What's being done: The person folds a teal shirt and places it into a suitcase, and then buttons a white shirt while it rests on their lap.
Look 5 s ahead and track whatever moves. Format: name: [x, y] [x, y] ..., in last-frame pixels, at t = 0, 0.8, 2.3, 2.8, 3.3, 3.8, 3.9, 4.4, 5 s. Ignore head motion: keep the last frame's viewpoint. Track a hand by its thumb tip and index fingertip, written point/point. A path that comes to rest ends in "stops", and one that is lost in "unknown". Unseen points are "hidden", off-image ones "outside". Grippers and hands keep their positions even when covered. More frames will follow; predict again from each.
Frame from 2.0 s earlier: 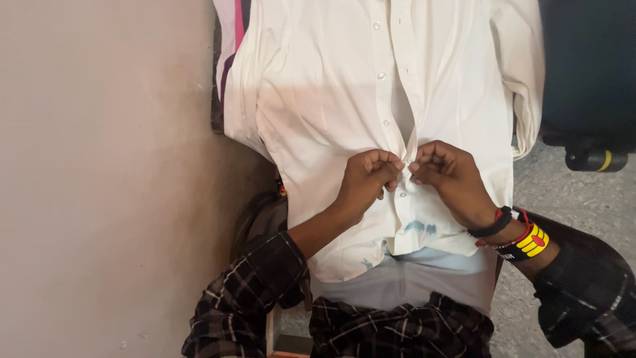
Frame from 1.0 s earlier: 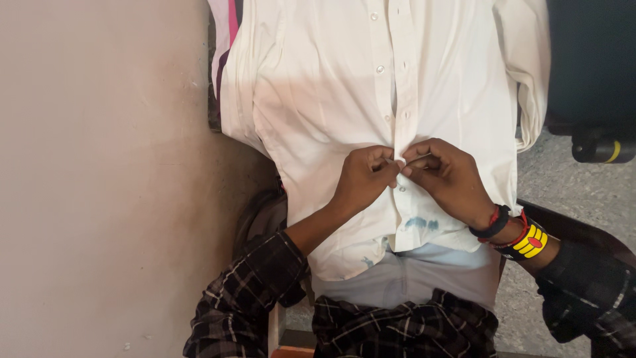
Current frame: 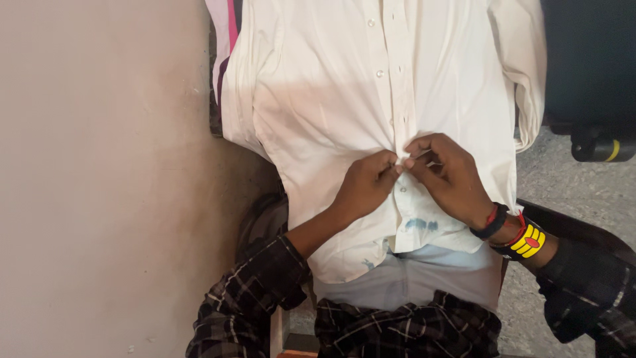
left hand: [399, 169]/[396, 170] [410, 197]/[405, 193] [396, 151]/[398, 154] [399, 148]/[400, 152] [399, 147]/[400, 150] [401, 149]/[402, 154] [402, 149]/[403, 154] [406, 158]/[403, 152] [399, 157]/[400, 155]
right hand: [407, 166]/[411, 150] [414, 154]/[418, 147] [409, 154]/[415, 148] [416, 152]/[408, 146] [411, 158]/[409, 147] stops

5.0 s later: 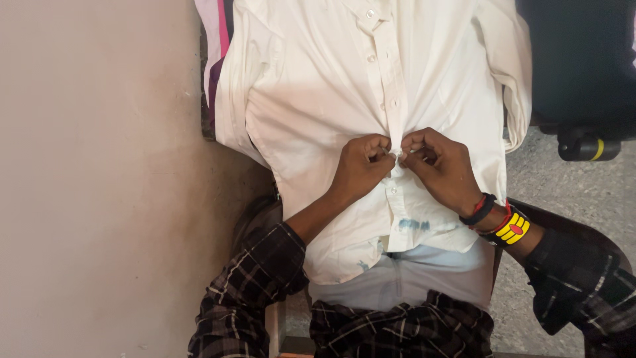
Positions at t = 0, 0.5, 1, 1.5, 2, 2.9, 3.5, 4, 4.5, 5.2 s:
left hand: [394, 157]/[395, 155] [395, 155]/[394, 158] [407, 190]/[400, 188] [391, 154]/[389, 152] [387, 138]/[376, 142] [388, 133]/[387, 136] [388, 134]/[390, 136] [392, 137]/[391, 139] [390, 134]/[386, 135] [390, 136]/[391, 133]
right hand: [403, 160]/[406, 147] [403, 157]/[403, 147] [403, 152]/[413, 134] [394, 146]/[409, 130] [403, 134]/[412, 128] [406, 139]/[401, 130] [402, 140]/[398, 125] [403, 135]/[402, 129] [405, 131]/[405, 128] [406, 134]/[399, 133]

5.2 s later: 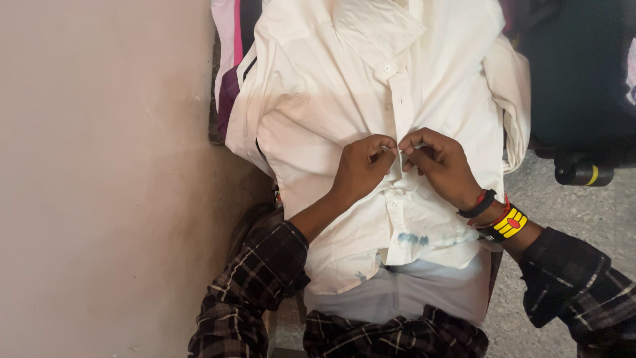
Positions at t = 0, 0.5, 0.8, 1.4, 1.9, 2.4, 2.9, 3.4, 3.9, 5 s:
left hand: [393, 151]/[394, 148] [395, 151]/[392, 150] [395, 151]/[393, 155] [401, 163]/[394, 163] [406, 176]/[397, 176] [390, 147]/[378, 147] [395, 148]/[389, 150] [396, 146]/[392, 147] [392, 151]/[393, 150] [396, 149]/[396, 157]
right hand: [408, 150]/[401, 148] [402, 155]/[399, 142] [404, 156]/[400, 143] [405, 148]/[409, 139] [409, 145]/[415, 137] [412, 145]/[415, 134] [406, 150]/[408, 141] [408, 151]/[406, 142] [401, 156]/[404, 148] [402, 153]/[408, 142]

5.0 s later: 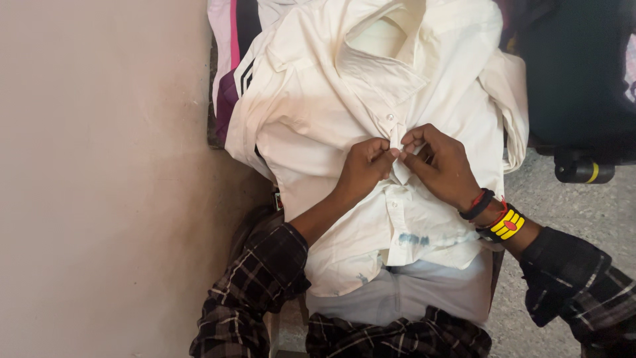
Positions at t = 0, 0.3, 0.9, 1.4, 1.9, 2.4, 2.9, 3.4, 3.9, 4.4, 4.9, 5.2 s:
left hand: [396, 149]/[395, 158] [399, 152]/[395, 160] [407, 167]/[401, 166] [396, 149]/[386, 137] [391, 142]/[387, 141] [396, 148]/[395, 145] [396, 145]/[398, 150] [390, 141]/[387, 146] [395, 146]/[394, 154] [401, 151]/[397, 152] [389, 153]/[389, 143] [390, 149]/[395, 149]
right hand: [401, 154]/[407, 143] [405, 149]/[409, 141] [410, 142]/[420, 120] [405, 151]/[406, 142] [442, 127]/[446, 125] [433, 142]/[428, 136] [408, 152]/[425, 114] [409, 153]/[436, 102] [407, 152]/[425, 113] [412, 155]/[413, 127] [404, 162]/[401, 139] [403, 158]/[402, 133]

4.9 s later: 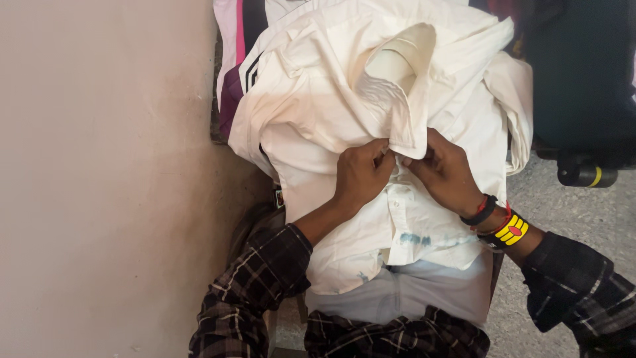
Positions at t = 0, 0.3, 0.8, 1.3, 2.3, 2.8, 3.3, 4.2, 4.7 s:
white button-up shirt: [389, 146] [390, 146] [389, 146] [388, 145] [390, 146] [388, 148] [392, 151] [390, 155] [391, 159]
left hand: [392, 154]/[392, 144] [393, 150]/[398, 149] [391, 152]/[395, 155] [396, 151]/[400, 153] [405, 170]/[402, 166] [408, 168]/[400, 167] [387, 137]/[363, 119] [366, 141]/[365, 124] [364, 126]/[355, 110]
right hand: [406, 162]/[404, 139] [406, 159]/[406, 133] [404, 161]/[406, 138] [405, 157]/[407, 136] [426, 138]/[430, 154] [427, 136]/[423, 143] [413, 173]/[417, 158] [425, 137]/[441, 115] [463, 115]/[468, 111]

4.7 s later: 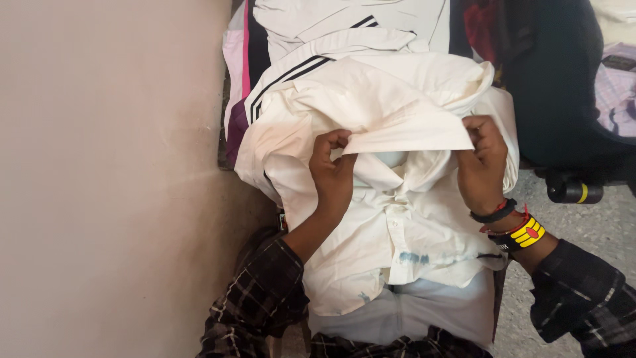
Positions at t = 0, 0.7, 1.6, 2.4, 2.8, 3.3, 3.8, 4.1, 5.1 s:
white button-up shirt: [386, 178] [381, 182] [376, 181] [374, 184] [375, 181] [375, 183] [382, 184] [380, 183] [377, 186]
left hand: [359, 148]/[350, 133] [370, 156]/[360, 152] [346, 139]/[346, 137] [350, 150]/[333, 127] [370, 180]/[361, 139] [324, 148]/[315, 131] [345, 152]/[332, 131] [383, 181]/[373, 160] [343, 160]/[342, 147]
right hand: [451, 136]/[455, 132] [448, 132]/[441, 138] [450, 127]/[437, 130] [421, 151]/[424, 125] [426, 137]/[427, 115] [438, 143]/[439, 120] [450, 138]/[462, 120] [416, 163]/[422, 148] [429, 152]/[432, 140]

